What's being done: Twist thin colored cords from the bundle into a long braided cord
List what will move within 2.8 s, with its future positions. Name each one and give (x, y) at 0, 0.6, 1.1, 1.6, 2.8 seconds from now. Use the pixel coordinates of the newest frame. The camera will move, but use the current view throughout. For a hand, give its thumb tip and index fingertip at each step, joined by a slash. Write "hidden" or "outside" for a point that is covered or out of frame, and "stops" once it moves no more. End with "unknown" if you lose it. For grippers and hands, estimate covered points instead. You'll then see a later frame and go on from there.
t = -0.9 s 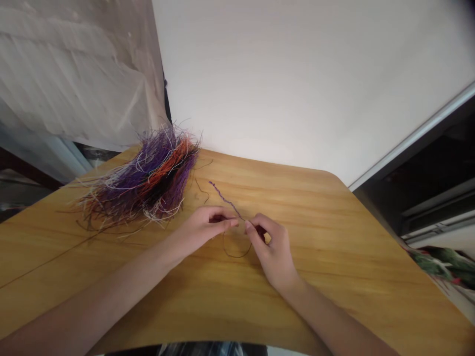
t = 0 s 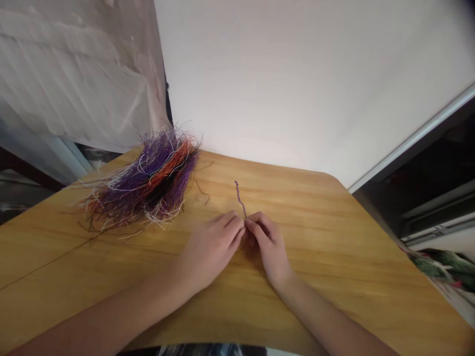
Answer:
twisted purple cord: (243, 207) (259, 199) (240, 204) (243, 210) (219, 221)
left hand: (239, 228)/(240, 235) (262, 285)/(253, 289) (239, 222)/(237, 235) (236, 222)/(234, 234) (239, 217)/(234, 227)
right hand: (248, 221)/(249, 234) (260, 209)/(255, 217) (244, 220)/(243, 229) (245, 224)/(244, 231) (237, 236)/(234, 241)

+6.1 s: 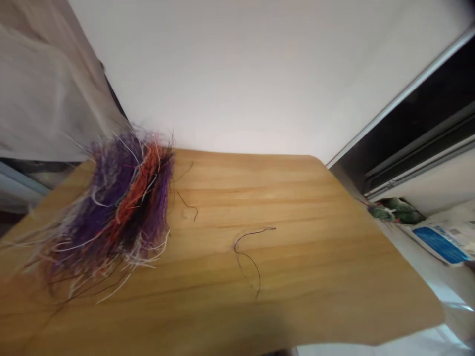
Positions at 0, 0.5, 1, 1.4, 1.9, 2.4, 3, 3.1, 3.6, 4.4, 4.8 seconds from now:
twisted purple cord: (241, 237) (241, 237) (243, 226) (240, 229) (236, 225) (241, 233) (243, 226) (243, 230) (208, 235) (222, 267) (229, 272)

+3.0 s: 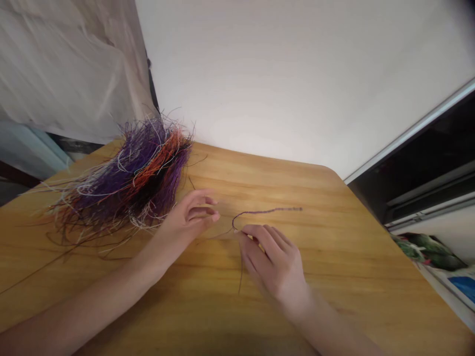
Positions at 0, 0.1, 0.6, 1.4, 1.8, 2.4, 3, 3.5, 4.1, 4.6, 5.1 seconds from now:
twisted purple cord: (249, 212) (248, 215) (213, 212) (221, 248) (228, 254) (218, 240) (232, 231) (244, 228) (251, 230) (223, 245) (197, 232)
left hand: (221, 212)/(217, 198) (228, 220)/(230, 218) (225, 220)/(235, 222) (235, 233)/(233, 235) (236, 235)/(229, 240) (237, 231)/(229, 241) (236, 232)/(231, 238) (234, 232)/(233, 239) (235, 237)/(233, 238) (235, 239)/(229, 239) (228, 221)/(222, 225)
right hand: (245, 243)/(237, 243) (243, 242)/(235, 244) (242, 251)/(229, 245) (234, 236)/(234, 244) (231, 240)/(234, 245) (231, 239)/(237, 245) (238, 239)/(232, 257) (236, 239)/(236, 245) (234, 239)/(235, 246) (242, 235)/(245, 246) (221, 272)/(225, 281)

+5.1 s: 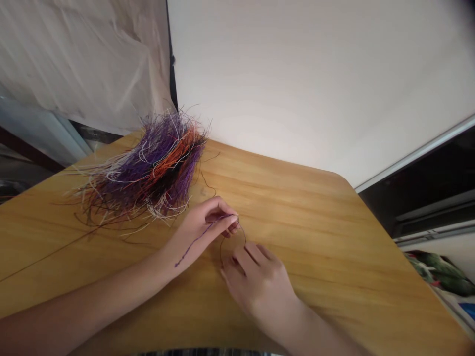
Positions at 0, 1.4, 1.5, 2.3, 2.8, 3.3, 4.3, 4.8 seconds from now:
twisted purple cord: (210, 225) (229, 237) (236, 244) (240, 224) (251, 199) (229, 239) (236, 257) (242, 251)
left hand: (241, 218)/(235, 221) (247, 227)/(237, 235) (248, 229)/(237, 239) (244, 291)/(257, 297) (224, 215)/(245, 215) (252, 236)/(254, 255) (249, 228)/(240, 240) (241, 223)/(237, 231)
right hand: (231, 267)/(233, 276) (250, 230)/(250, 238) (248, 232)/(249, 240) (256, 223)/(255, 232) (271, 219)/(272, 229) (258, 235)/(259, 241) (251, 233)/(250, 235) (258, 227)/(260, 232)

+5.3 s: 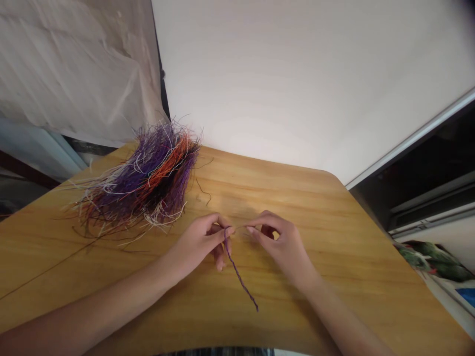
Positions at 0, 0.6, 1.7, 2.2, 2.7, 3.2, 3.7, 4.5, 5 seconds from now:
twisted purple cord: (230, 257) (213, 263) (217, 259) (245, 270) (249, 254) (230, 245) (236, 255) (243, 268) (225, 251)
left hand: (241, 228)/(229, 235) (233, 217)/(227, 225) (242, 238)/(236, 250) (241, 249)/(236, 257) outside (241, 242)/(230, 259) (235, 238)/(224, 254) (240, 245)/(233, 260) (234, 220)/(234, 233)
right hand: (251, 227)/(247, 230) (243, 266)/(236, 271) (246, 238)/(245, 247) (245, 234)/(248, 247) (260, 220)/(260, 229) (244, 236)/(245, 243) (242, 241)/(244, 246) (248, 242)/(251, 249) (236, 260)/(237, 276)

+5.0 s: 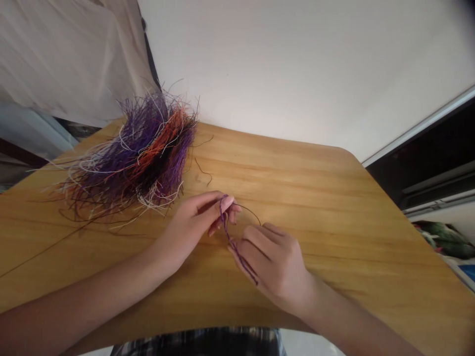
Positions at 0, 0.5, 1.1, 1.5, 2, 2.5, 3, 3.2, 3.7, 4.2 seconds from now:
twisted purple cord: (227, 233) (233, 239) (236, 237) (241, 236) (236, 247) (259, 237) (256, 240) (245, 245) (236, 235) (239, 241)
left hand: (236, 200)/(237, 215) (241, 208)/(236, 228) (244, 214)/(242, 223) (248, 220)/(243, 232) (238, 221)/(237, 228) (255, 270)/(254, 266) (226, 215)/(233, 215) (246, 224)/(246, 236) (242, 218)/(232, 237) (245, 219)/(242, 231)
right hand: (240, 243)/(241, 259) (250, 218)/(252, 227) (258, 216)/(260, 229) (249, 217)/(251, 222) (249, 218)/(251, 226) (252, 215)/(255, 222) (257, 208)/(258, 217) (250, 214)/(250, 222) (240, 224)/(247, 229) (244, 222)/(252, 230)

